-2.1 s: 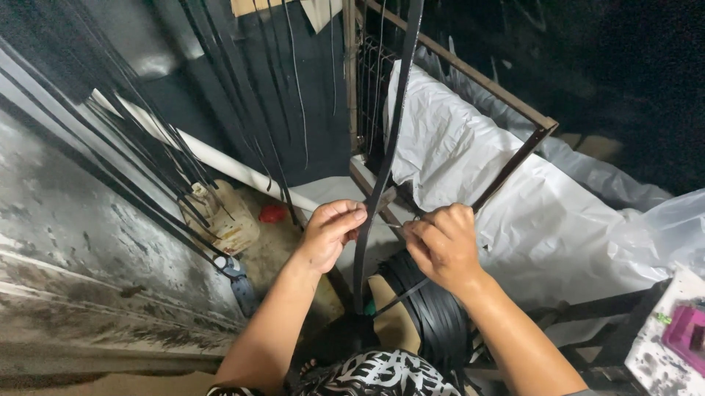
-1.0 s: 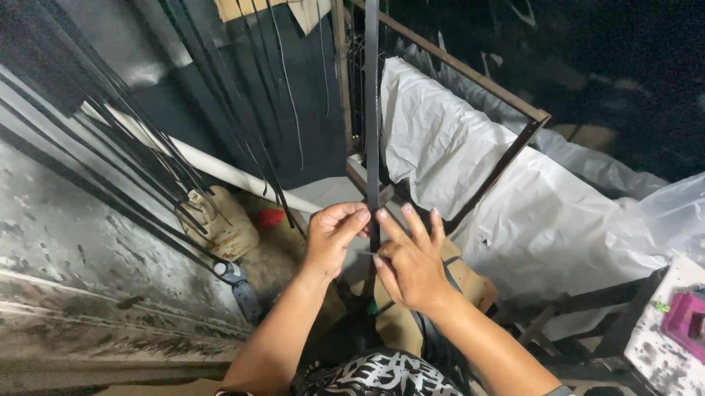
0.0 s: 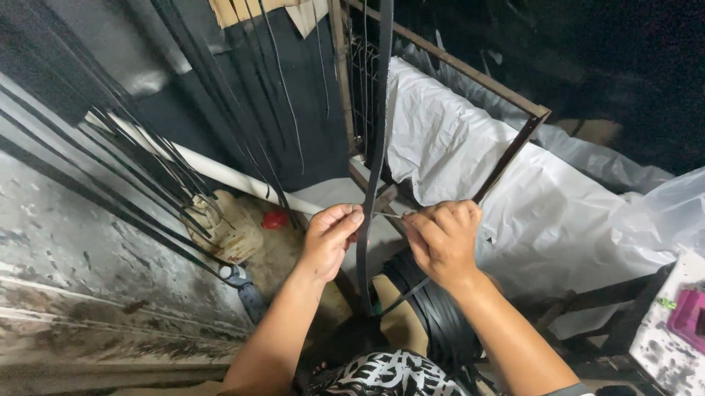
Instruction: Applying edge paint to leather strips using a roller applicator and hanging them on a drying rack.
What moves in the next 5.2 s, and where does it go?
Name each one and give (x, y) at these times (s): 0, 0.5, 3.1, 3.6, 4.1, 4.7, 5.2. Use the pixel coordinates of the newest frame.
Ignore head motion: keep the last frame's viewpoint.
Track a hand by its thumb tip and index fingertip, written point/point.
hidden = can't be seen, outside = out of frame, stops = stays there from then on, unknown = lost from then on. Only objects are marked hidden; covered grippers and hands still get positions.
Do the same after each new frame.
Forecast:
long black leather strip: (377, 171) (377, 167) hidden hidden hidden (355, 156) (379, 167)
thin metal roller applicator: (395, 217) (396, 218) outside outside outside (567, 280) (412, 216)
right hand: (406, 225)/(409, 219) (408, 227)/(411, 220) outside outside outside (577, 294)/(581, 287) (421, 223)/(423, 217)

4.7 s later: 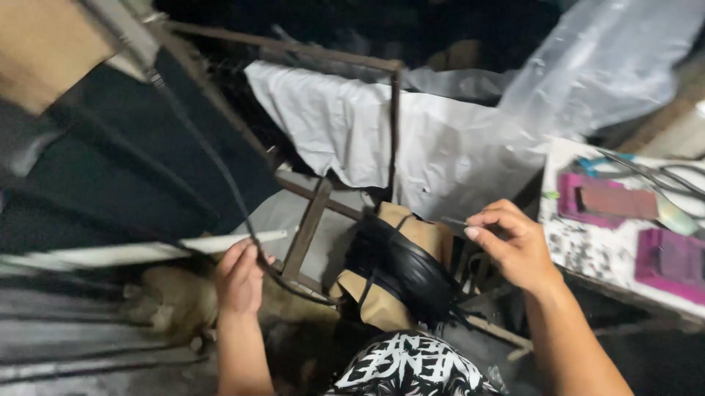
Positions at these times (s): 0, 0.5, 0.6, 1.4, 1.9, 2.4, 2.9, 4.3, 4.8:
long black leather strip: (233, 189) (249, 196) (247, 199) (242, 195) (243, 194) (246, 195) (249, 198) (234, 200) (233, 196)
thin metal roller applicator: (457, 222) (289, 237) (274, 238) (258, 239) (257, 251) (255, 256) (259, 213) (248, 211) (241, 199)
left hand: (250, 248)/(253, 241) (248, 249)/(248, 243) (246, 251)/(245, 245) (240, 259)/(240, 252) (241, 261)/(241, 254) (243, 263)/(243, 256) (247, 273)/(245, 266) (244, 289)/(242, 281) (245, 289)/(242, 282)
right hand: (470, 231)/(471, 223) (300, 239)/(299, 233) (286, 239)/(285, 232) (266, 243)/(265, 241) (267, 252)/(265, 249) (268, 253)/(267, 248) (272, 215)/(270, 212) (256, 209)/(255, 210) (252, 199)/(252, 198)

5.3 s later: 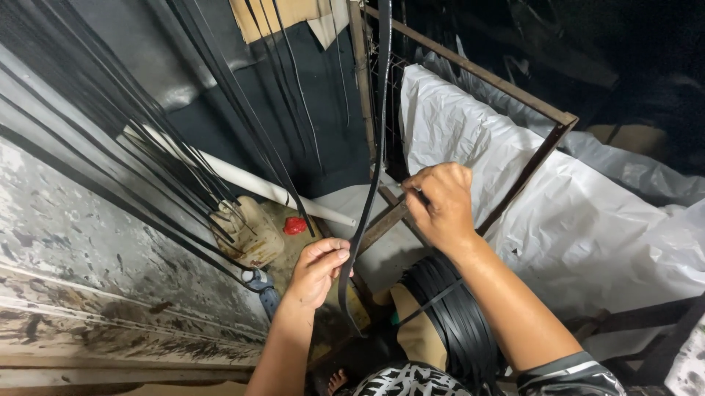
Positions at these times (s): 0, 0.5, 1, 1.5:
long black leather strip: (378, 171) (375, 171) (372, 170) (360, 177)
thin metal roller applicator: (398, 186) (395, 169) (399, 149) (431, 201)
left hand: (350, 254)/(350, 246) (350, 255)/(350, 248) (349, 252)/(348, 245) (346, 230)/(347, 226)
right hand: (407, 186)/(409, 189) (405, 170)/(407, 172) (409, 155)/(412, 156) (437, 209)/(440, 207)

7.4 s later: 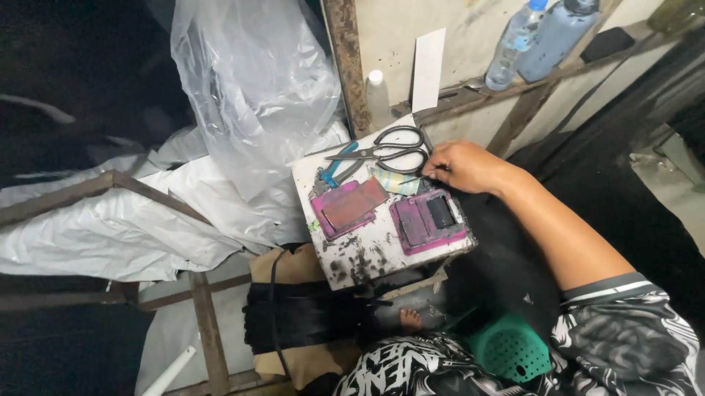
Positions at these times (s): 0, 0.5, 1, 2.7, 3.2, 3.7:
thin metal roller applicator: (416, 178) (407, 190) (407, 190) hidden hidden hidden
right hand: (431, 175)/(431, 175) (467, 149)/(452, 142) (564, 205)/(532, 181) (492, 259)/(488, 247) unknown

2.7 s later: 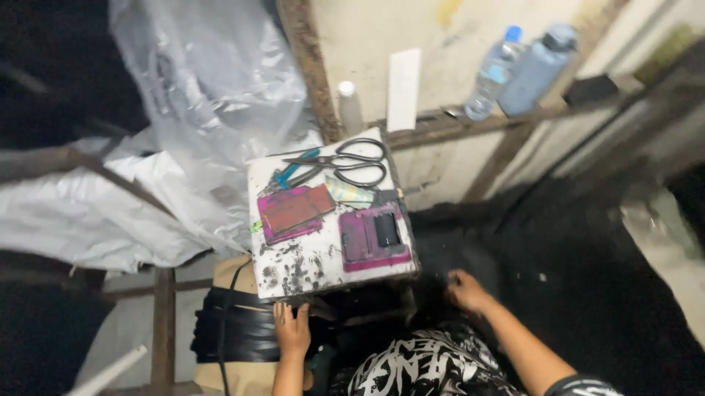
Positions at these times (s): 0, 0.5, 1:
left hand: (305, 307)/(294, 302) (372, 359)/(360, 359) (359, 369)/(338, 372)

